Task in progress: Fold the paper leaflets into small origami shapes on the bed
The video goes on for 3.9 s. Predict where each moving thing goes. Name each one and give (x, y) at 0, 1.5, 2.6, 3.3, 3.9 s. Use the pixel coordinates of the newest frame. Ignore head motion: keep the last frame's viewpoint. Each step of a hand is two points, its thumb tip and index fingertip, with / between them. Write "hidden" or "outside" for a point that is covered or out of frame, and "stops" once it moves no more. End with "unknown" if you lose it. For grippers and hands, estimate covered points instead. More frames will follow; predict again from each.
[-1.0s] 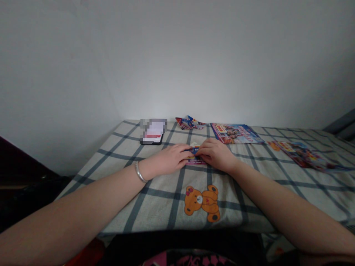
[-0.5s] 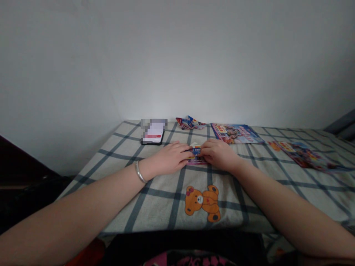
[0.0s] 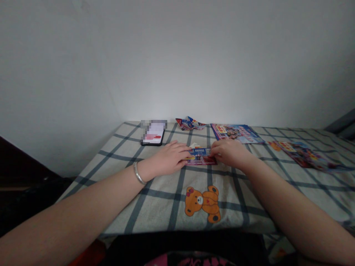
left hand: (187, 162)/(192, 158) (180, 156)/(180, 158) (186, 157)/(191, 143) (185, 148)/(185, 149) (185, 167)/(190, 161)
right hand: (216, 155)/(212, 158) (210, 148)/(208, 145) (202, 157)/(199, 151) (206, 148)/(206, 149) (204, 158)/(203, 159)

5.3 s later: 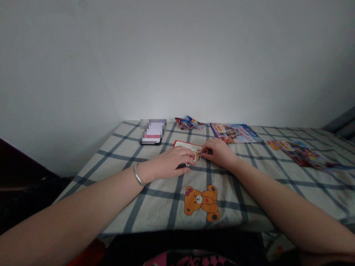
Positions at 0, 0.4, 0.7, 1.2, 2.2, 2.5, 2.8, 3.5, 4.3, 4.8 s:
left hand: (188, 170)/(194, 165) (192, 175)/(199, 162) (191, 175)/(197, 162) (192, 174)/(198, 160) (186, 170)/(193, 163) (191, 170)/(195, 159) (191, 174)/(200, 160) (189, 164)/(191, 155) (188, 171)/(191, 163) (189, 161)/(189, 158)
right hand: (201, 155)/(203, 154) (200, 155)/(203, 154) (201, 154)/(200, 154) (204, 159)/(199, 162) (214, 156)/(208, 160) (213, 150)/(208, 152) (208, 150)/(204, 146) (206, 154)/(200, 153) (201, 153)/(198, 152) (201, 158)/(197, 156)

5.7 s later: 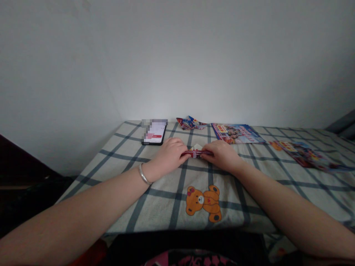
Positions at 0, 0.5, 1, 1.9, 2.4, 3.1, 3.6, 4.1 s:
left hand: (191, 155)/(186, 155) (189, 154)/(183, 153) (188, 153)/(188, 149) (189, 159)/(194, 158) (189, 161)/(195, 159) (185, 158)/(187, 159) (179, 158)/(182, 160) (183, 157)/(180, 160)
right hand: (202, 156)/(204, 154) (201, 154)/(205, 153) (201, 153)/(203, 152) (205, 150)/(203, 151) (201, 158)/(198, 159) (213, 157)/(210, 161) (221, 157)/(215, 160) (222, 152)/(219, 154)

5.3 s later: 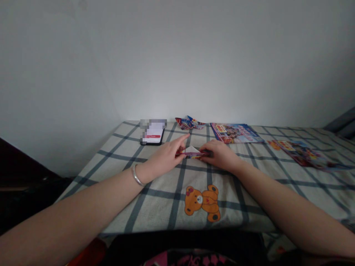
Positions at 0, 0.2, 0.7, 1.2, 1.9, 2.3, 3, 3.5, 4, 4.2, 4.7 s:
left hand: (183, 154)/(189, 136) (183, 154)/(190, 150) (185, 164)/(192, 159) (188, 170)/(195, 163) (188, 168)/(199, 162) (189, 168)/(199, 162) (192, 169)/(198, 162) (189, 170)/(197, 163) (186, 170)/(193, 165) (186, 171)/(192, 163) (183, 171)/(186, 142)
right hand: (201, 159)/(199, 154) (203, 156)/(201, 154) (204, 158)/(201, 157) (202, 159)/(202, 159) (200, 157)/(202, 155) (203, 155)/(202, 156) (209, 156)/(205, 160) (212, 155)/(208, 159) (211, 155)/(204, 156) (205, 159)/(200, 159) (204, 158)/(200, 159)

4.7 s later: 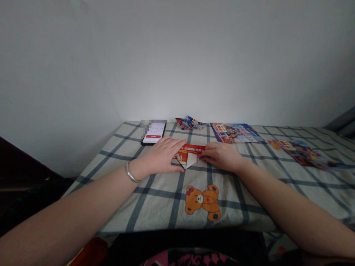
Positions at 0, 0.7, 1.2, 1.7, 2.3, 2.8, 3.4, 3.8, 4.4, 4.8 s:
left hand: (183, 171)/(186, 142) (187, 163)/(189, 150) (186, 156)/(187, 152) (184, 150)/(187, 143) (182, 153)/(189, 148) (184, 155)/(193, 158) (185, 160)/(199, 149) (184, 155)/(191, 149) (187, 155)/(191, 152) (190, 155)/(196, 149)
right hand: (204, 158)/(200, 159) (203, 157)/(200, 156) (202, 154)/(201, 154) (203, 151)/(202, 147) (204, 148)/(203, 147) (195, 166)/(191, 154) (198, 159)/(194, 153) (201, 156)/(197, 153) (202, 152)/(200, 147) (203, 148)/(205, 146)

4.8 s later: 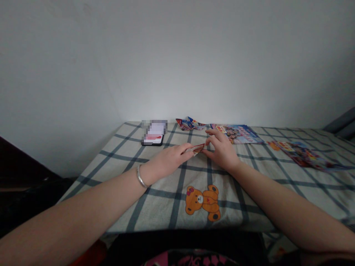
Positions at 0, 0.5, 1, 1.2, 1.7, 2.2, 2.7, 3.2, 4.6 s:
left hand: (190, 156)/(196, 150) (188, 161)/(195, 158) (188, 161)/(195, 160) (188, 157)/(195, 153) (185, 154)/(190, 150) (186, 154)/(187, 146) (181, 150)/(184, 142) (183, 154)/(191, 153) (188, 169)/(195, 164)
right hand: (203, 148)/(205, 146) (201, 152)/(199, 149) (201, 153)/(199, 154) (201, 152)/(198, 151) (200, 153)/(199, 150) (199, 155)/(196, 150) (205, 151)/(204, 147) (205, 153)/(202, 149) (202, 161)/(200, 162)

